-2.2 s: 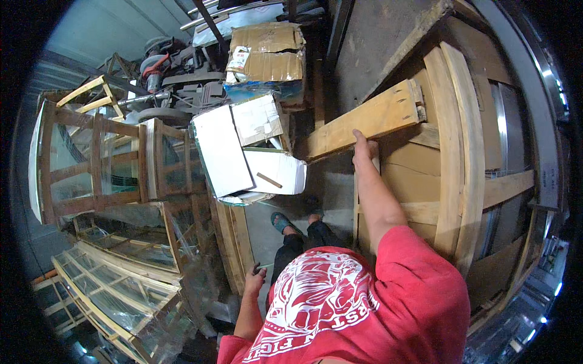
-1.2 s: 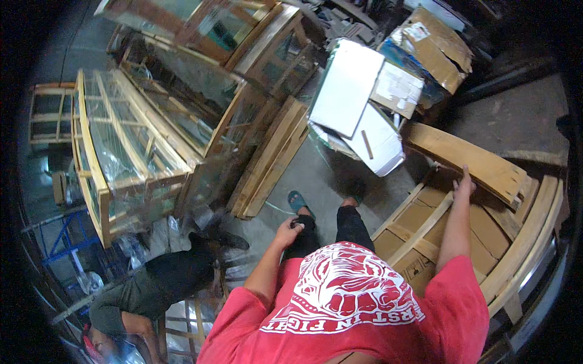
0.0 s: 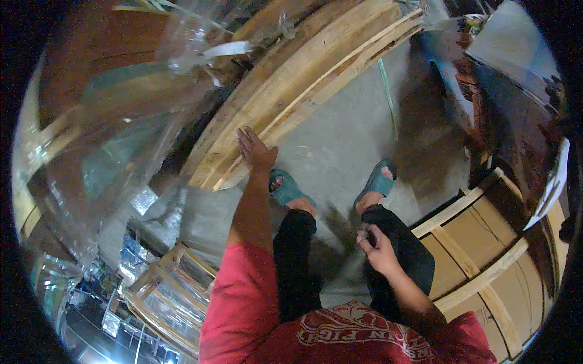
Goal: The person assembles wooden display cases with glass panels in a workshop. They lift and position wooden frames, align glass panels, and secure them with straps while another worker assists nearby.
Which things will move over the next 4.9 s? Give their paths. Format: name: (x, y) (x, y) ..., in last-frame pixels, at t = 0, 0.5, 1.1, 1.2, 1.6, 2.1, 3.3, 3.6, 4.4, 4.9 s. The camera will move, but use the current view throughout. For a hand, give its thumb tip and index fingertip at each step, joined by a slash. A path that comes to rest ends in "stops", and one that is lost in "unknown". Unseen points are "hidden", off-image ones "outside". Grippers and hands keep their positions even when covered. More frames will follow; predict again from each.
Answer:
bundle of three pale wooden planks: (296, 91) (309, 90) (317, 95) (319, 98) (321, 104) (262, 312) (558, 211) (541, 223) (522, 272) (529, 247)
small black hand tool: (369, 238) (363, 240) (357, 243) (356, 243) (354, 246) hidden hidden hidden hidden hidden
left hand: (270, 147)/(245, 127) (266, 147)/(233, 124) (273, 158)/(255, 135) (274, 159)/(258, 137) (272, 183)/(258, 153) (209, 320)/(185, 304) (509, 277)/(512, 269) (504, 272)/(506, 266) (551, 272)/(543, 262) (557, 254)/(546, 245)
right hand: (358, 240)/(364, 230) (351, 244)/(355, 234) (345, 245)/(349, 235) (346, 246)/(349, 236) (346, 251)/(353, 239) (272, 303)/(209, 289) (515, 279)/(517, 265) (521, 266)/(517, 257) (520, 268)/(512, 271) (528, 241)/(518, 247)

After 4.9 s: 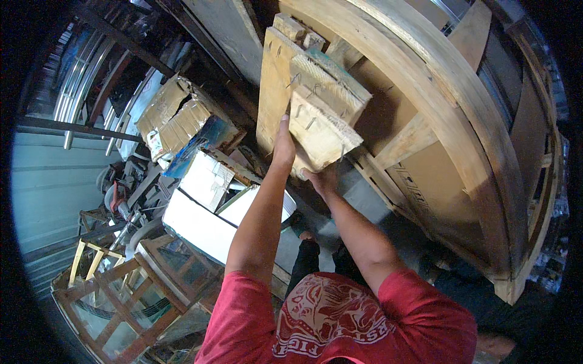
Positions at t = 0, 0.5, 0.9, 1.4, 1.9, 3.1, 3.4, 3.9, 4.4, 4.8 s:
bundle of three pale wooden planks: (321, 118) (341, 114) (336, 118) (343, 116) (339, 113) (375, 138) stops
pair of weathered wooden planks: hidden hidden hidden hidden hidden (279, 280) (285, 273) (279, 269) (278, 261) (280, 258)
small black hand tool: hidden hidden hidden hidden hidden (342, 287) (329, 294) (326, 292) (320, 291) (318, 293)
left hand: (283, 114)/(297, 116) (304, 114)/(311, 119) (309, 108)/(309, 125) (305, 112)/(308, 124) (296, 114)/(296, 113) (300, 300)/(295, 306) (296, 296)/(295, 301) (295, 297)/(296, 299) (300, 285)/(291, 291) (306, 281)/(295, 289)
right hand: (304, 170)/(322, 152) (314, 162)/(330, 141) (311, 173)/(327, 154) (314, 164)/(336, 145) (321, 168)/(341, 149) (340, 292)/(338, 286) (329, 299)/(327, 295) (325, 297)/(323, 294) (320, 296)/(319, 291) (317, 299)/(317, 292)

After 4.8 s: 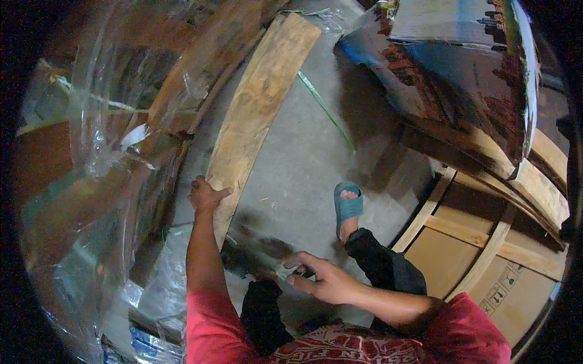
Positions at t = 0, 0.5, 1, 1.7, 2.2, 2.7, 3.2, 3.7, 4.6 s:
pair of weathered wooden planks: (251, 123) (249, 165) outside hidden hidden (531, 253) (530, 245) (527, 238) hidden
small black hand tool: (302, 271) (318, 260) hidden hidden hidden hidden hidden hidden hidden
left hand: (227, 192)/(198, 177) (232, 236)/(211, 225) outside unknown
right hand: (290, 283)/(288, 263) (301, 269)/(305, 252) unknown

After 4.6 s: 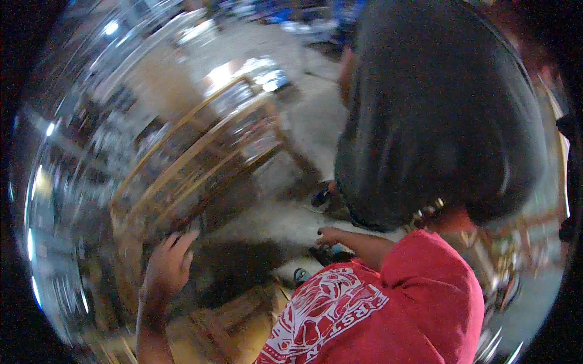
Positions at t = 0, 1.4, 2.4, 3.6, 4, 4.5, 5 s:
left hand: (193, 260)/(195, 238) (248, 290)/(242, 265) (257, 286)/(254, 265) (299, 173)/(302, 167) (267, 155)/(267, 153) (309, 104)/(306, 104) (350, 102)/(350, 104)
right hand: (316, 244)/(320, 235) (390, 297)/(393, 291) (381, 321)/(384, 318) (354, 236)/(357, 242) (369, 165)/(371, 172) (347, 156)/(344, 163) (374, 167)/(367, 164)

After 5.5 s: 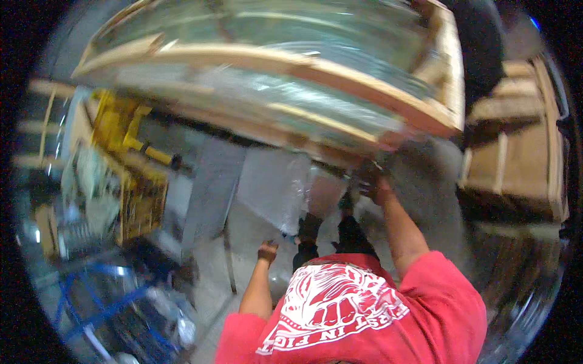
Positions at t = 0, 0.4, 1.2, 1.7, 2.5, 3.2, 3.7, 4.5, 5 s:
small black hand tool: hidden hidden hidden hidden hidden hidden (392, 145) (316, 36) (290, 10)
left hand: (278, 247)/(273, 242) (283, 255)/(281, 251) (312, 207)/(309, 207) (279, 237)/(280, 227) (287, 236)/(283, 237) (296, 234)/(291, 233) (301, 243)/(295, 237) (321, 66)/(310, 31) (309, 14)/(291, 13)
right hand: (367, 171)/(359, 169) (407, 159)/(407, 161) (425, 248)/(428, 246) (413, 228)/(418, 229) (393, 214)/(393, 214) (394, 208)/(393, 210) (380, 152)/(368, 121) (371, 51)/(388, 51) (378, 53)/(392, 58)

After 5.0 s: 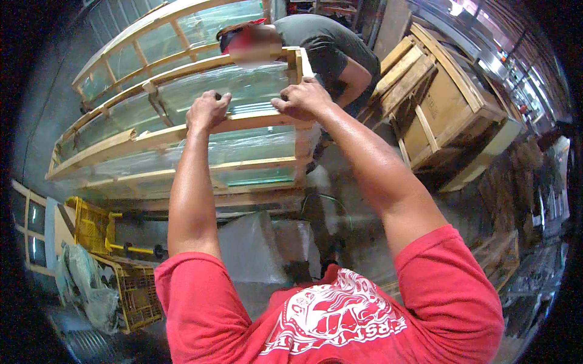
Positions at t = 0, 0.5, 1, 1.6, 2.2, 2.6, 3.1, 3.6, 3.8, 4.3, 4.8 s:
right hand: (275, 102)/(288, 102) (286, 102)/(290, 99) stops

